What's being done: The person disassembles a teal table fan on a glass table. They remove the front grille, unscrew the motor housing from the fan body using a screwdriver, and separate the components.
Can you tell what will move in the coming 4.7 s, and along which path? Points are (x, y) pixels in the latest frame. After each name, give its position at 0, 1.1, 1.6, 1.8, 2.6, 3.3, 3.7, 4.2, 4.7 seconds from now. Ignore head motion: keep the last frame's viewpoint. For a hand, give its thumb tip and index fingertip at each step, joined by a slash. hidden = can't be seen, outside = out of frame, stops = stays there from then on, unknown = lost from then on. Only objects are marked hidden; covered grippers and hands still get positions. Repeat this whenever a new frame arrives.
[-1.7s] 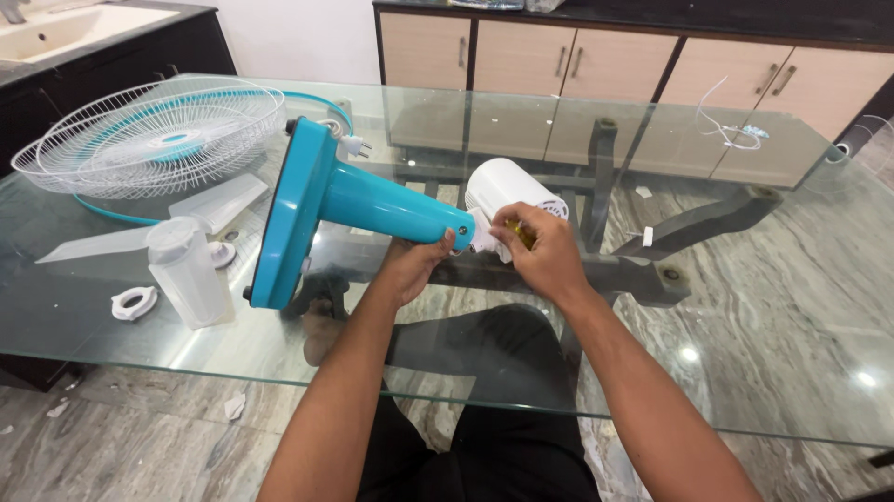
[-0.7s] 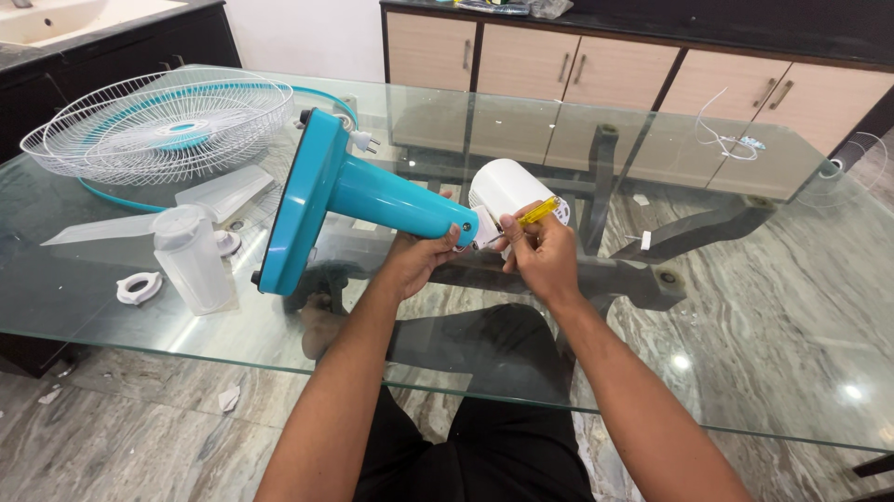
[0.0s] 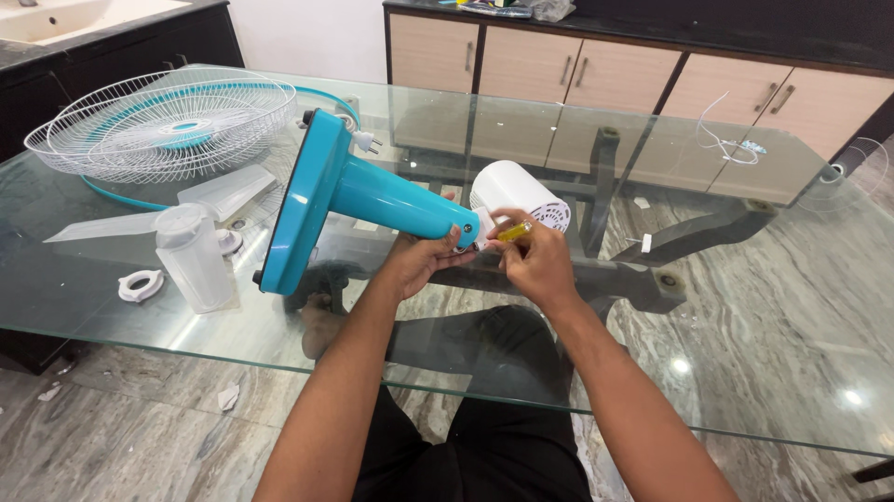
yellow-handled screwdriver: (506, 236) (500, 224) (501, 226) (504, 225) (486, 220) (494, 203) (503, 213) (500, 217) (504, 209)
left hand: (461, 229)/(451, 197) (457, 227)/(449, 198) (458, 229)/(448, 199) (458, 228)/(449, 199) (459, 231)/(456, 207) (461, 228)/(459, 220) stops
right hand: (491, 243)/(496, 219) (490, 229)/(500, 207) (514, 210)/(517, 189) (517, 211)/(522, 191) (469, 224)/(477, 195) (478, 201)/(487, 187) (501, 206)/(510, 199) (482, 220)/(494, 204) (508, 201)/(515, 181)

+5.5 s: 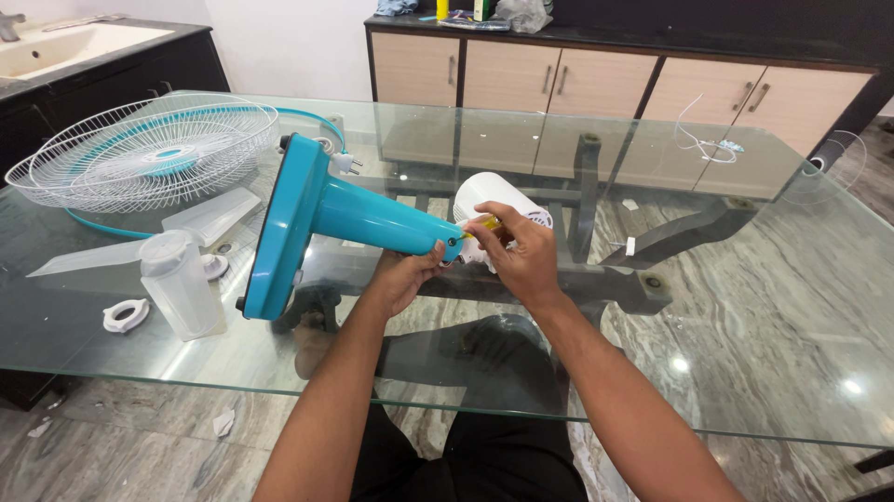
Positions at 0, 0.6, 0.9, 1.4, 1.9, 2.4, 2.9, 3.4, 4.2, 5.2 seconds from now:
right hand: (469, 226)/(477, 205) (464, 229)/(472, 207) (471, 219)/(478, 195) (469, 221)/(480, 209) (461, 229)/(472, 214) (472, 214)/(482, 198) (467, 217)/(479, 204) (464, 223)/(472, 206) (469, 224)/(471, 199) (485, 209)/(502, 187)

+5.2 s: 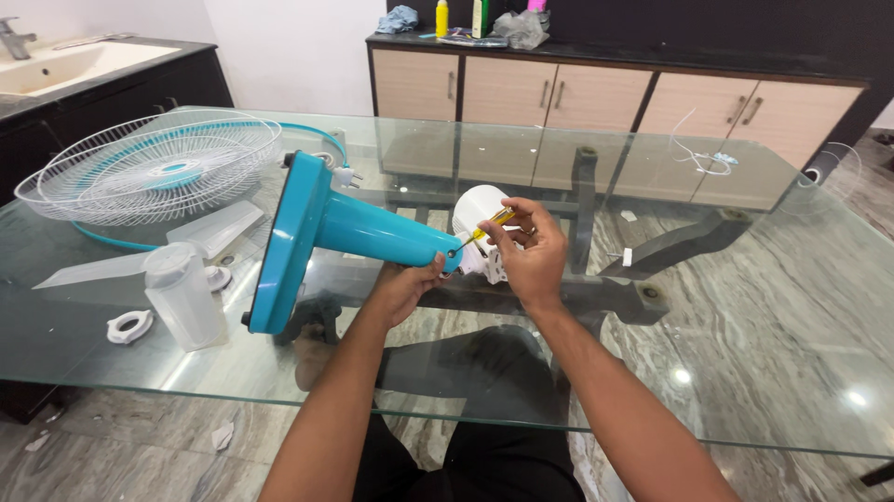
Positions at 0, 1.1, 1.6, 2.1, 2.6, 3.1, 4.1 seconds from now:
right hand: (486, 223)/(503, 202) (462, 241)/(464, 216) (461, 242)/(469, 224) (468, 247)/(454, 226) (476, 230)/(483, 205) (461, 239)/(474, 219) (461, 245)/(460, 218)

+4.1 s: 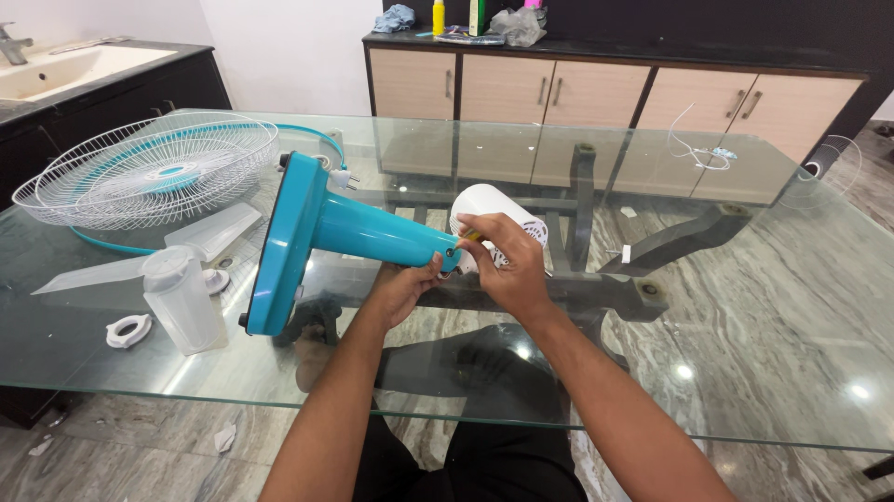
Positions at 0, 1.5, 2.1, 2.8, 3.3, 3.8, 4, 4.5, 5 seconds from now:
right hand: (461, 244)/(459, 217) (466, 231)/(471, 200) (466, 233)/(473, 212) (467, 238)/(464, 212) (463, 239)/(465, 210) (461, 240)/(464, 218) (470, 234)/(472, 208) (470, 236)/(472, 211) (469, 235)/(473, 215)

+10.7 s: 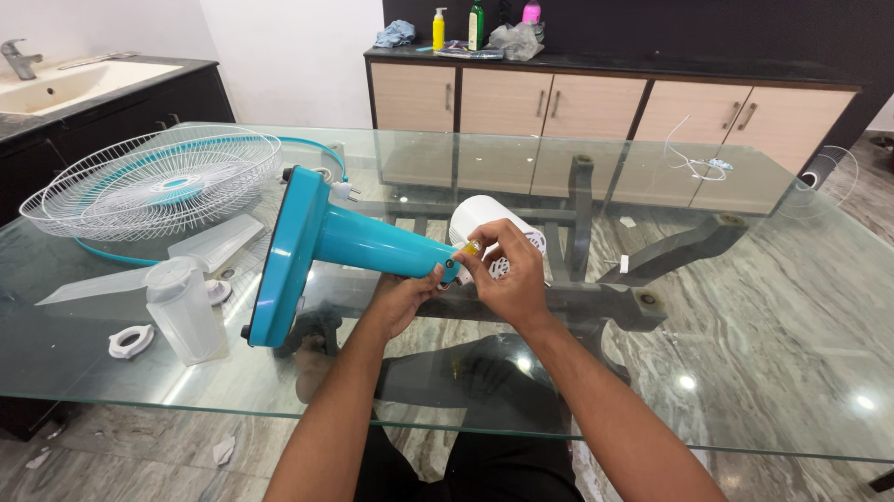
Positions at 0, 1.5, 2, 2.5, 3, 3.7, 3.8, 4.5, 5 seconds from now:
right hand: (454, 253)/(470, 239) (470, 237)/(491, 237) (465, 237)/(481, 236) (463, 239)/(481, 237) (459, 243)/(476, 238) (462, 248)/(474, 222) (466, 247)/(473, 225) (467, 246)/(466, 227) (462, 248)/(462, 231)

